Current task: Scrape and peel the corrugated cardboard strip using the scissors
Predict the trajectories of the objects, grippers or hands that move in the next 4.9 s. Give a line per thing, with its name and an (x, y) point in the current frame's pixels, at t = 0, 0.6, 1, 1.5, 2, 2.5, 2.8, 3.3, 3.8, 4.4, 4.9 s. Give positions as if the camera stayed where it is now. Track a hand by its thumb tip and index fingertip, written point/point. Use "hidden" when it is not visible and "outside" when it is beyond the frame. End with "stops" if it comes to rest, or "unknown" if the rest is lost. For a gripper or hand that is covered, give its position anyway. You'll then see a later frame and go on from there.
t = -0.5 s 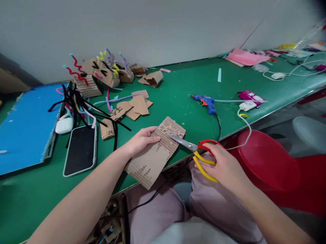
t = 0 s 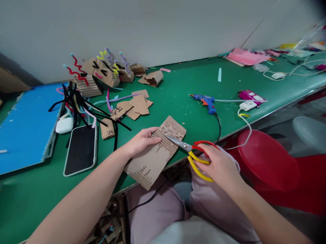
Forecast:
red and yellow handled scissors: (192, 150) (188, 148) (193, 149) (190, 148) (193, 149) (188, 148) (187, 147) (190, 147) (186, 146) (204, 149) (205, 153)
right hand: (197, 159)/(197, 146) (195, 156)/(194, 146) (198, 161)/(199, 146) (196, 158)/(196, 146) (197, 161)/(199, 146) (194, 157)/(195, 146) (192, 156)/(196, 145) (194, 158)/(196, 144) (191, 155)/(194, 144) (204, 162)/(209, 145) (211, 161)/(213, 148)

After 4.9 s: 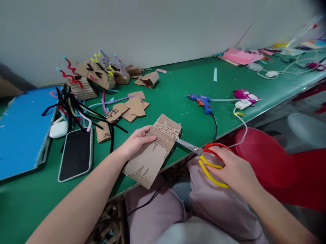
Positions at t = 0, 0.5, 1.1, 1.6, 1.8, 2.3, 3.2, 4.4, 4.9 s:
red and yellow handled scissors: (202, 152) (201, 154) (199, 153) (196, 151) (195, 151) (194, 147) (195, 151) (193, 146) (194, 149)
right hand: (208, 161)/(210, 148) (207, 162)/(208, 150) (204, 161)/(205, 149) (199, 160)/(202, 146) (199, 160)/(201, 147) (195, 161)/(199, 145) (198, 161)/(200, 148) (195, 157)/(198, 143) (198, 158)/(198, 146)

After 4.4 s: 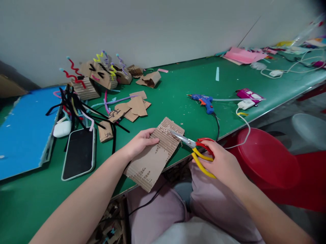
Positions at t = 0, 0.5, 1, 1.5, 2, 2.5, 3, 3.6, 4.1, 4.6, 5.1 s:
red and yellow handled scissors: (195, 146) (196, 150) (195, 151) (192, 149) (197, 150) (195, 150) (192, 150) (197, 150) (191, 148) (188, 147) (185, 145)
right hand: (197, 157)/(200, 144) (200, 159)/(200, 146) (200, 160)/(200, 147) (198, 159)/(199, 146) (201, 161)/(203, 147) (199, 160)/(200, 146) (198, 159)/(198, 146) (200, 160)/(202, 146) (196, 157)/(197, 145) (192, 155)/(195, 144) (190, 155)/(192, 143)

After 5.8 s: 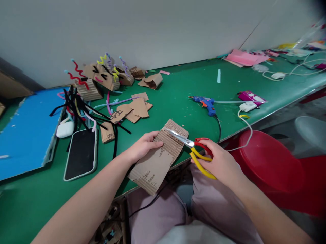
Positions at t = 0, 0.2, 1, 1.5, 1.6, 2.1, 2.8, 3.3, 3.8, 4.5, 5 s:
large corrugated cardboard strip: (158, 157) (158, 156) (158, 156) (158, 156) (158, 156) (158, 157) (158, 157) (158, 157) (156, 150) stops
red and yellow handled scissors: (194, 145) (192, 148) (188, 146) (191, 146) (189, 145) (189, 142) (189, 144) (193, 139) (207, 150) (207, 153) (207, 153)
left hand: (166, 143)/(169, 138) (167, 143)/(169, 139) (167, 144)/(169, 142) (166, 144)/(169, 140) (167, 143)/(169, 141) (167, 145)/(170, 143) (167, 145)/(169, 143) (167, 145)/(169, 143) (159, 136)/(162, 129) stops
right hand: (194, 157)/(197, 143) (196, 159)/(198, 145) (192, 155)/(192, 144) (194, 159)/(196, 142) (195, 157)/(196, 142) (195, 152)/(196, 140) (196, 153)/(196, 140) (196, 149)/(199, 139) (211, 159)/(213, 145) (212, 161)/(213, 149) (212, 161)/(213, 148)

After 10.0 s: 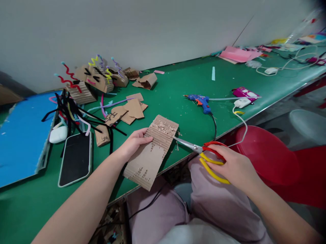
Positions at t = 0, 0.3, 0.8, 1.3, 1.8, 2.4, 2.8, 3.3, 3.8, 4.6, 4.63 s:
red and yellow handled scissors: (202, 150) (206, 147) (203, 150) (202, 151) (202, 150) (197, 153) (198, 152) (197, 151) (190, 152) (195, 151) (195, 151)
left hand: (155, 138)/(159, 131) (154, 138)/(159, 130) (154, 138)/(159, 130) (155, 139)/(159, 132) (155, 138)/(159, 132) (159, 139)/(156, 126) stops
right hand: (208, 159)/(208, 147) (211, 156)/(213, 144) (207, 159)/(208, 146) (207, 157)/(209, 147) (206, 160)/(208, 146) (201, 161)/(203, 148) (202, 160)/(203, 147) (201, 159)/(203, 147) (197, 160)/(197, 147) (199, 160)/(201, 147) (199, 160)/(201, 147)

